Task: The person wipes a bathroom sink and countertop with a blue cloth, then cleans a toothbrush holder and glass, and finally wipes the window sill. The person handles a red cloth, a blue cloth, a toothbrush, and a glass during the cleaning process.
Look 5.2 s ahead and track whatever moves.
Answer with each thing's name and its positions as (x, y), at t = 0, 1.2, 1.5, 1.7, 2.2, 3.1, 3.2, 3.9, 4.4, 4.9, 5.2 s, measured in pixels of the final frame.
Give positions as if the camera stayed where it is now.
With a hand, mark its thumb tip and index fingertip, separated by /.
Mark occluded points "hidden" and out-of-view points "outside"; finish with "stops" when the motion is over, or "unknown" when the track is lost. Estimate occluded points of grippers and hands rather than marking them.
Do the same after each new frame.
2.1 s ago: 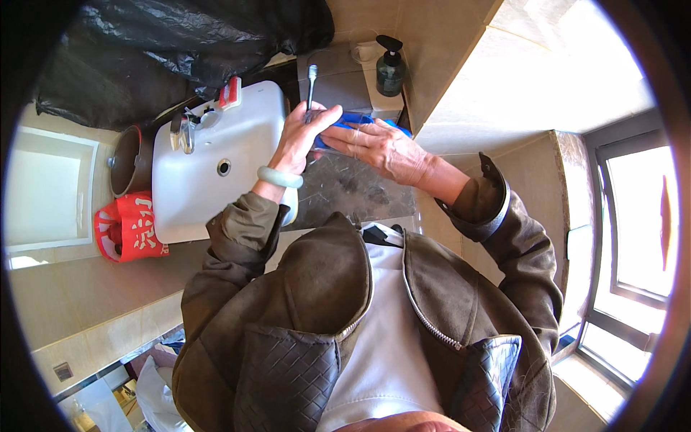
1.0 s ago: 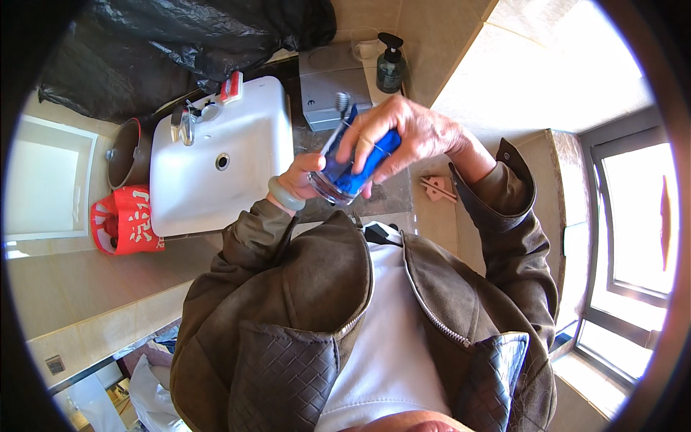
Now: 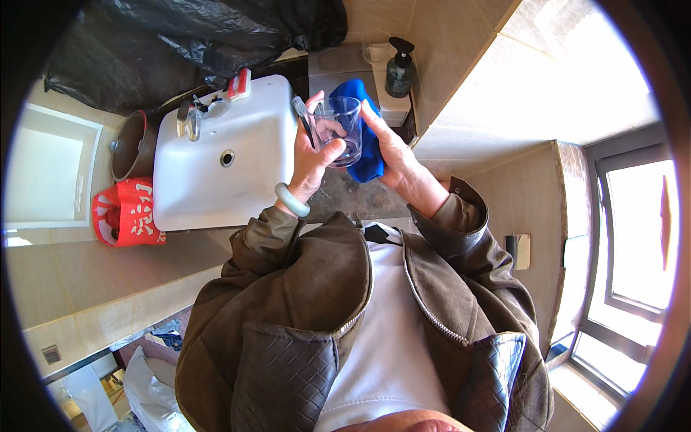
blue cloth: (365, 130) (357, 113) (363, 113) (363, 109) (354, 88) (356, 106) (349, 105) (339, 99) (356, 104) (362, 158) (356, 129)
dark toothbrush: (307, 124) (314, 123) (313, 84) (315, 62) (323, 68) (335, 78) (340, 76) (335, 36) (344, 34) stops
clear glass cup: (338, 131) (326, 124) (323, 85) (326, 64) (333, 50) stops
clear glass cup: (376, 54) (376, 54) (376, 54) (376, 54) (376, 54) (376, 54) (376, 54) (376, 54) (375, 49) (358, 81) (342, 134)
left hand: (342, 142)/(319, 96) (344, 146)/(332, 114) (344, 104)/(322, 80) (346, 81)/(322, 59) (349, 68)/(327, 47) (332, 95)/(336, 99) (334, 95)/(336, 97) (326, 46)/(319, 36) (376, 66)/(379, 55) (364, 90)/(362, 90) (346, 139)/(343, 141)
right hand: (366, 104)/(345, 110) (355, 99)/(349, 96) (365, 95)/(359, 95) (365, 94)/(362, 95) (352, 95)/(364, 79) (354, 103)/(360, 96) (350, 98)/(357, 94) (345, 114)/(344, 94) (349, 127)/(349, 105) (362, 151)/(364, 144) (362, 148)/(368, 124)

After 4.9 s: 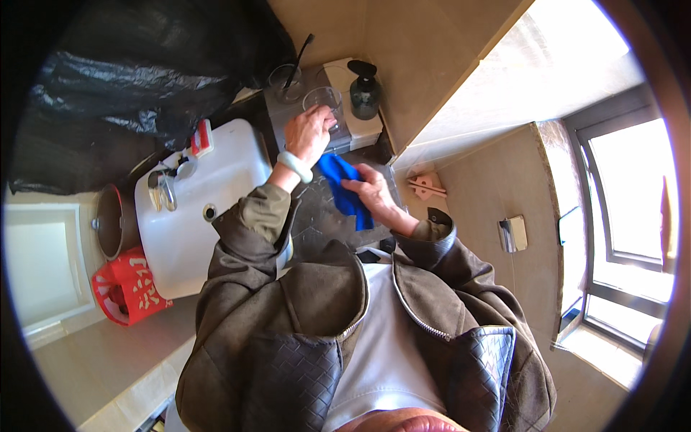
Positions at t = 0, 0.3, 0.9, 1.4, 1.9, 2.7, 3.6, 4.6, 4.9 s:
blue cloth: (344, 188) (333, 167) (367, 172) (366, 187) (358, 195) (323, 205) (346, 233) (351, 187) (344, 208)
clear glass cup: (323, 109) (320, 172) (353, 188) (342, 190) (348, 200) (336, 232) (336, 224) (330, 181) (318, 195)
left hand: (331, 118)/(329, 118) (324, 176)/(322, 178) (337, 198)/(333, 201) (333, 202)/(332, 199) (341, 221)/(348, 210) (333, 256)/(346, 215) (326, 247)/(341, 207) (307, 179)/(320, 158) (315, 204)/(315, 158)
right hand: (343, 182)/(343, 172) (343, 186)/(344, 159) (363, 157)/(346, 161) (362, 166)/(341, 172) (348, 195)/(339, 176) (337, 220)/(327, 191) (346, 259)/(329, 221) (350, 204)/(338, 175) (337, 227)/(322, 195)

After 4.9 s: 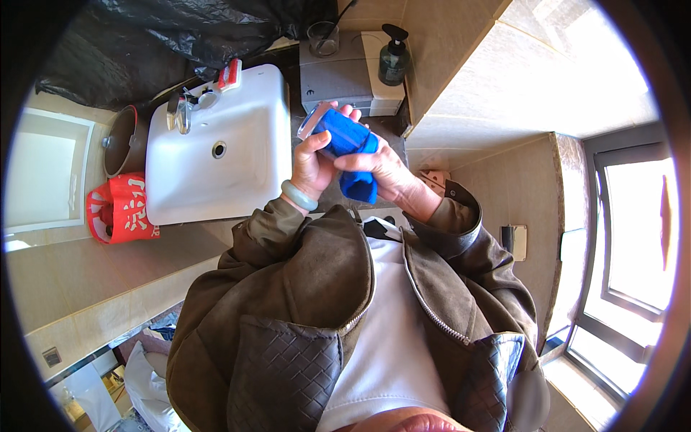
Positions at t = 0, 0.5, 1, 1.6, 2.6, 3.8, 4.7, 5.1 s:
blue cloth: (352, 149) (319, 134) (352, 110) (349, 116) (354, 149) (351, 54) (358, 69) (357, 113)
clear glass cup: (329, 130) (315, 134) (332, 140) (329, 141) (337, 139) (313, 74) stops
left hand: (325, 134)/(335, 100) (341, 153)/(334, 121) (344, 170)/(345, 129) (328, 133)/(321, 103) (324, 110)/(331, 101) (335, 86)/(314, 65) (334, 79)/(314, 59) (328, 88)/(302, 66)
right hand: (340, 163)/(333, 134) (325, 163)/(324, 129) (357, 103)/(342, 110) (336, 130)/(336, 114) (348, 116)/(332, 130) (340, 69)/(364, 51) (343, 93)/(359, 67) (364, 138)/(366, 107)

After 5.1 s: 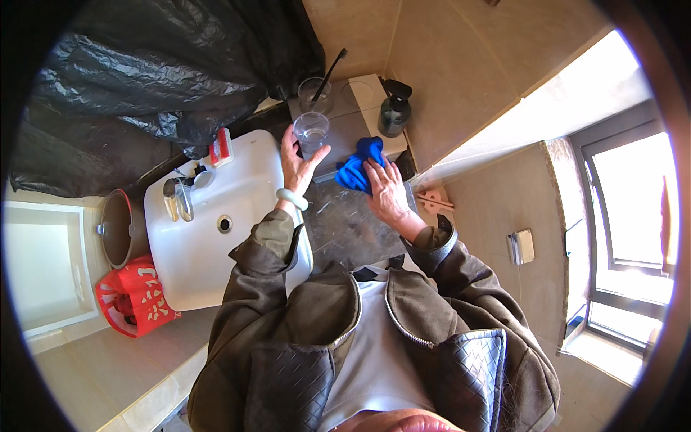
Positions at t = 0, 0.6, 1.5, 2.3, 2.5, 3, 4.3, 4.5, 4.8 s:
blue cloth: (360, 166) (349, 227) (378, 246) (379, 214) (450, 135) (444, 11) (489, 104) (522, 99) (545, 93)
left hand: (327, 148)/(294, 126) (349, 207)/(341, 207) (362, 256)/(361, 240) (381, 232)/(375, 201) (448, 171)/(431, 120) outside (495, 106)/(508, 83) (521, 103)/(547, 99) (551, 96)/(563, 76)
right hand: (371, 190)/(368, 159) (356, 237)/(355, 217) (389, 260)/(376, 240) (384, 221)/(382, 208) (443, 157)/(451, 127) (497, 41)/(505, 11) (481, 137)/(506, 117) (515, 144)/(537, 122) (507, 110)/(546, 92)

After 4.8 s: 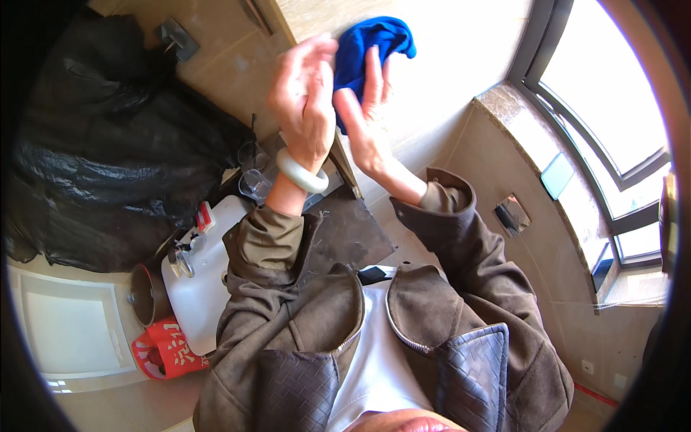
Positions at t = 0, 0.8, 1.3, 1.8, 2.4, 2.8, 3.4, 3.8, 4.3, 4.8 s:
blue cloth: (365, 56) (396, 51) (385, 109) (406, 54) (442, 33) (469, 74) (504, 104) (514, 120) (529, 101) (563, 142)
left hand: (332, 61)/(334, 35) (380, 64)/(393, 40) (362, 119)/(372, 120) (374, 68)/(395, 53) (414, 57)/(431, 26) (454, 100)/(462, 78) (490, 109)/(494, 99) (502, 127)/(502, 115) (526, 112)/(524, 95) (561, 151)/(554, 121)
right hand: (335, 97)/(371, 54) (375, 85)/(376, 64) (390, 130)/(393, 104) (397, 74)/(411, 41) (422, 35)/(438, 5) (466, 82)/(469, 59) (497, 117)/(499, 99) (513, 128)/(507, 111) (538, 108)/(530, 94) (572, 148)/(571, 139)

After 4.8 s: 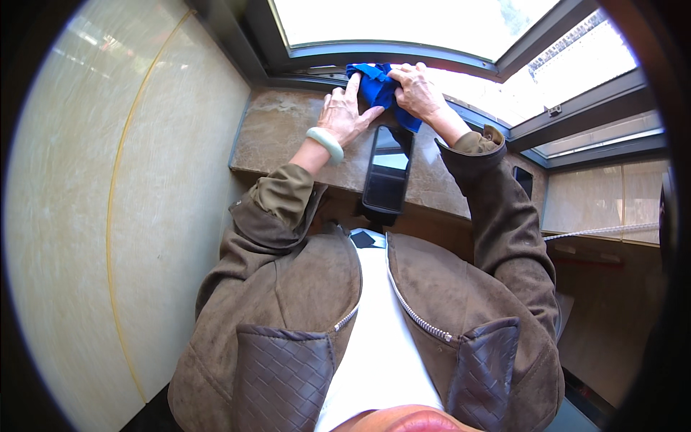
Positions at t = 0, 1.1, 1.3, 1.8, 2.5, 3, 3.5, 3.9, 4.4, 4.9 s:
blue cloth: (380, 91) (381, 96) (355, 89) (415, 106) (406, 101) (399, 102) (404, 96) (474, 108) (457, 112) (434, 103)
black smartphone: (388, 170) (323, 132) (280, 130) (267, 127) stops
left hand: (380, 111)/(351, 74) (323, 143)/(302, 84) (286, 135)/(259, 84) (376, 124)/(385, 84) (389, 101)/(395, 82) (378, 90)/(375, 82) (394, 91)/(391, 82) (431, 98)/(437, 83) (413, 98)/(412, 95) (414, 97)/(412, 94)
right hand: (398, 86)/(390, 73) (377, 110)/(363, 87) (349, 100)/(333, 81) (405, 113)/(402, 96) (403, 113)/(402, 97) (389, 112)/(388, 86) (409, 103)/(405, 90) (469, 99)/(491, 91) (457, 111)/(463, 102) (429, 105)/(439, 90)

